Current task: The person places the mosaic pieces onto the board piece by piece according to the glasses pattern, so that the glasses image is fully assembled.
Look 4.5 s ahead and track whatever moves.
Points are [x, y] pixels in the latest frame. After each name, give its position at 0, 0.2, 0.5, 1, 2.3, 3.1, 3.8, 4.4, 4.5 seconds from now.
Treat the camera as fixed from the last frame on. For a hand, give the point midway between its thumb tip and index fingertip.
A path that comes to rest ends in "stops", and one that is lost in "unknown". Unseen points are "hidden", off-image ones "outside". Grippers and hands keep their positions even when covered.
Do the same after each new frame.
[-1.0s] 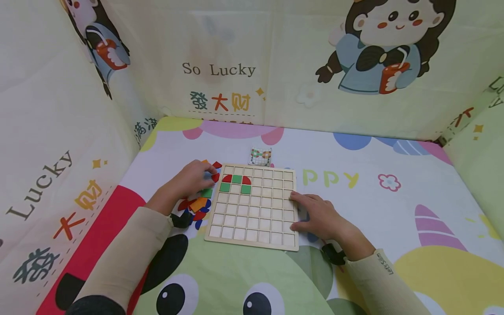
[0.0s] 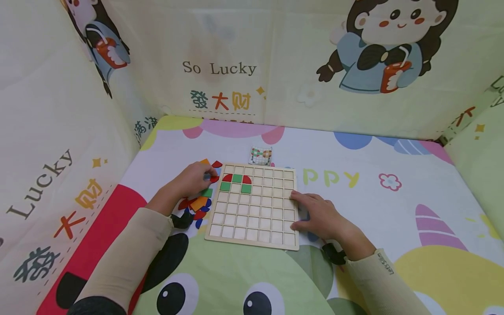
red quarter-circle tile: [214, 179] [214, 179] [214, 178] [214, 180] [212, 179] [213, 182] [219, 194] stops
left hand: [211, 181] [210, 180] [212, 179] [214, 181] [213, 182] [214, 185] [220, 198] stops

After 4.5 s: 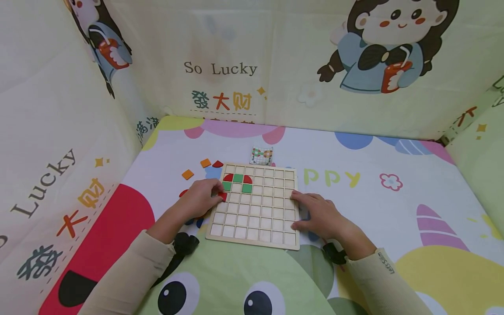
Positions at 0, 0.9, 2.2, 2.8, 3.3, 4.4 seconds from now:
green square tile: hidden hidden [199, 187] [199, 187] [199, 187] [223, 189]
left hand: [222, 198] [224, 198] [199, 189] [193, 190] [194, 191] [219, 191]

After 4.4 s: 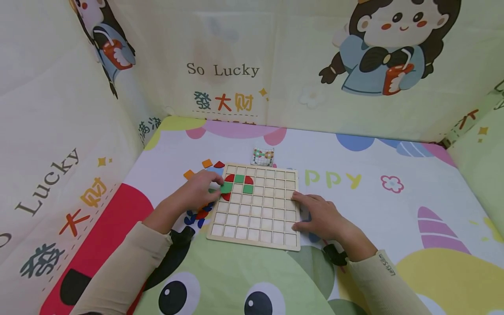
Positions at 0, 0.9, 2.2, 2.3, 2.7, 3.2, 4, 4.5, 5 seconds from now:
green square tile: [224, 189] [235, 197] stops
red quarter-circle tile: [219, 164] [219, 164] [219, 164] [219, 164] [219, 164] [220, 164] [218, 169] [217, 171] [226, 182]
left hand: [221, 191] [231, 199] [220, 178] [217, 174] [216, 166] [220, 163] [215, 169] [215, 173] [224, 184]

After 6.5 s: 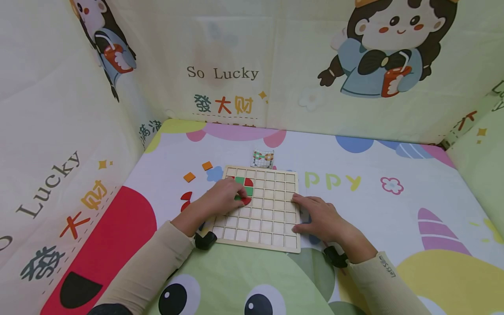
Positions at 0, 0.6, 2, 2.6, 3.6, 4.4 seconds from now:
left hand: [245, 204] [244, 203] [213, 187] [193, 191] [189, 193] [187, 198]

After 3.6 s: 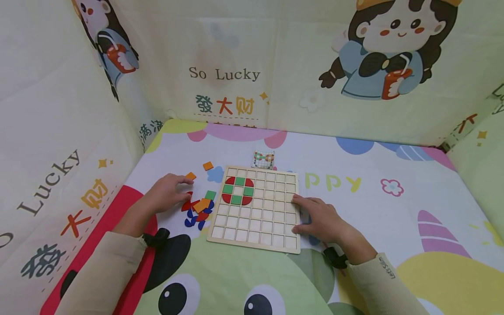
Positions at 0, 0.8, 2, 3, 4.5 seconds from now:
red quarter-circle tile: [189, 194] [189, 194] [205, 186] [256, 182] [273, 183]
left hand: [189, 193] [188, 197] [206, 189] [259, 184] [276, 186]

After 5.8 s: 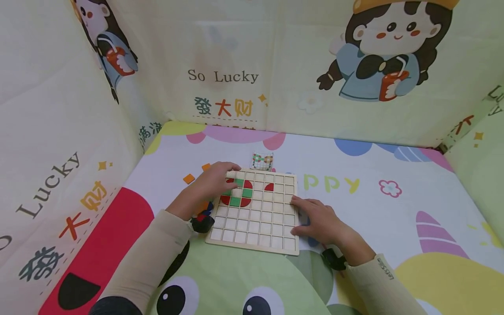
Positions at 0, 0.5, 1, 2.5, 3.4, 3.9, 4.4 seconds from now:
green square tile: [209, 197] [209, 197] [209, 197] [211, 192] [222, 187] [241, 190] [252, 193]
left hand: [238, 178] [209, 184] [205, 194] [207, 193] [217, 188] [238, 191] [251, 194]

